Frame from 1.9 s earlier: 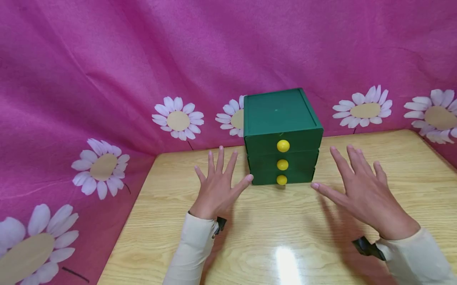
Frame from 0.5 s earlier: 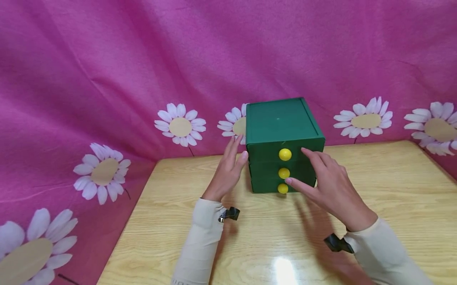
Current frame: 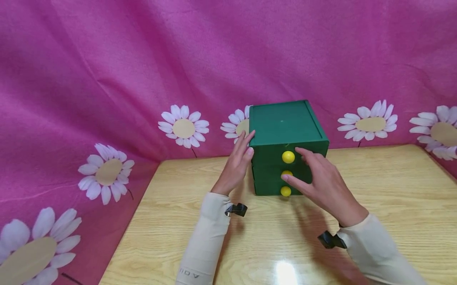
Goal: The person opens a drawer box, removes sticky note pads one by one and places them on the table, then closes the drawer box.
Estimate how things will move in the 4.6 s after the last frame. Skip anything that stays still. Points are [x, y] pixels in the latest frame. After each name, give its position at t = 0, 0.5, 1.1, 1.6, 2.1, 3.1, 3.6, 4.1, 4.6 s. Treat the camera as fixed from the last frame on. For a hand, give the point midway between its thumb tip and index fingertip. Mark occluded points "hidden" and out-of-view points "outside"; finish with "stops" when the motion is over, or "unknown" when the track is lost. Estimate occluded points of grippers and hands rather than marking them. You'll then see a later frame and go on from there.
green drawer with yellow knob: [288, 154] [288, 154] [288, 154] [288, 155] [289, 159] [291, 170] [293, 175] [293, 179] [294, 184]
right hand: [290, 163] [285, 162] [284, 160] [286, 160] [287, 164] [288, 175] [288, 181] [289, 185] [290, 191]

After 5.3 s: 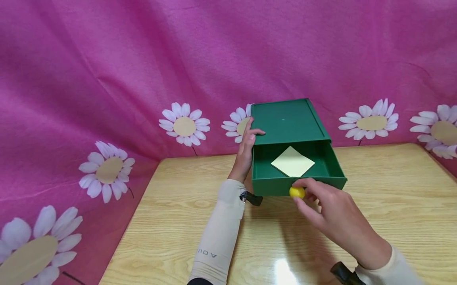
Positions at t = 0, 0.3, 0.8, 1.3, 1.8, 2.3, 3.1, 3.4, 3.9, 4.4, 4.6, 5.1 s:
right hand: [293, 194] [296, 188] [303, 166] [295, 161] [292, 166] [290, 169] [290, 166] [290, 165] [292, 164] [294, 159] [294, 156] [299, 158]

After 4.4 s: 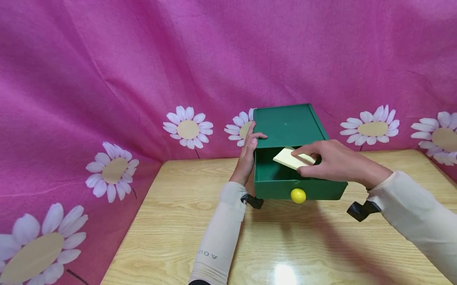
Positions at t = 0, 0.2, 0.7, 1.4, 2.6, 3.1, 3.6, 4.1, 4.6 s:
pale yellow sticky note pad: [293, 159] [295, 159] [301, 161] [319, 159] [356, 162] [373, 168] [377, 172] [381, 176] [381, 180]
right hand: [295, 162] [295, 159] [301, 161] [319, 160] [354, 163] [371, 169] [374, 171] [375, 176] [377, 181]

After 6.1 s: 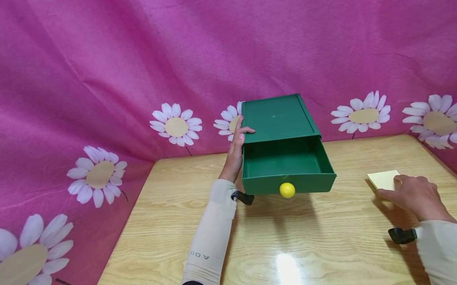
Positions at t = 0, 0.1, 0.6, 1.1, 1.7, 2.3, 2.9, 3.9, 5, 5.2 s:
pale yellow sticky note pad: [386, 182] [386, 182] [385, 186] [388, 188] [392, 188] [388, 193] stops
right hand: [383, 187] [383, 190] [384, 195] [386, 197] [387, 196] [388, 190] [375, 176] [355, 167] [332, 186] [319, 195]

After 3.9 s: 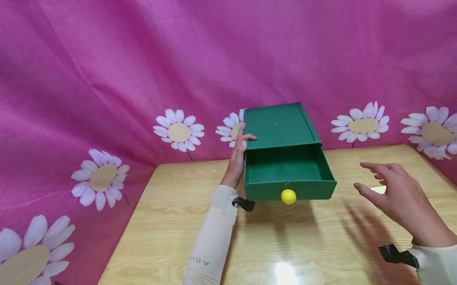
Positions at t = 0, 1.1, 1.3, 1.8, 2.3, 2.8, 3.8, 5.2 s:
green drawer with yellow knob: [289, 189] [289, 189] [289, 189] [289, 189] [289, 189] [289, 190] [290, 184] [283, 159]
right hand: [355, 174] [333, 192] [320, 200] [300, 210] [286, 207] [283, 200] [284, 191] [280, 164]

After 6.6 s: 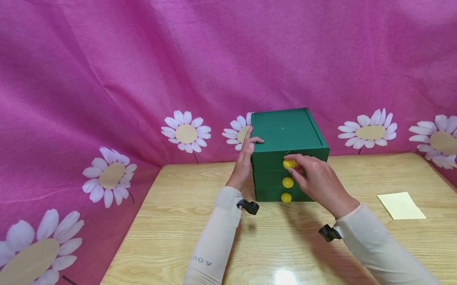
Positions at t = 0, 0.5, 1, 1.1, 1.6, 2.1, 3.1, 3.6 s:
right hand: [286, 166] [287, 165] [287, 165] [287, 165] [287, 165] [287, 165] [294, 169] [292, 179]

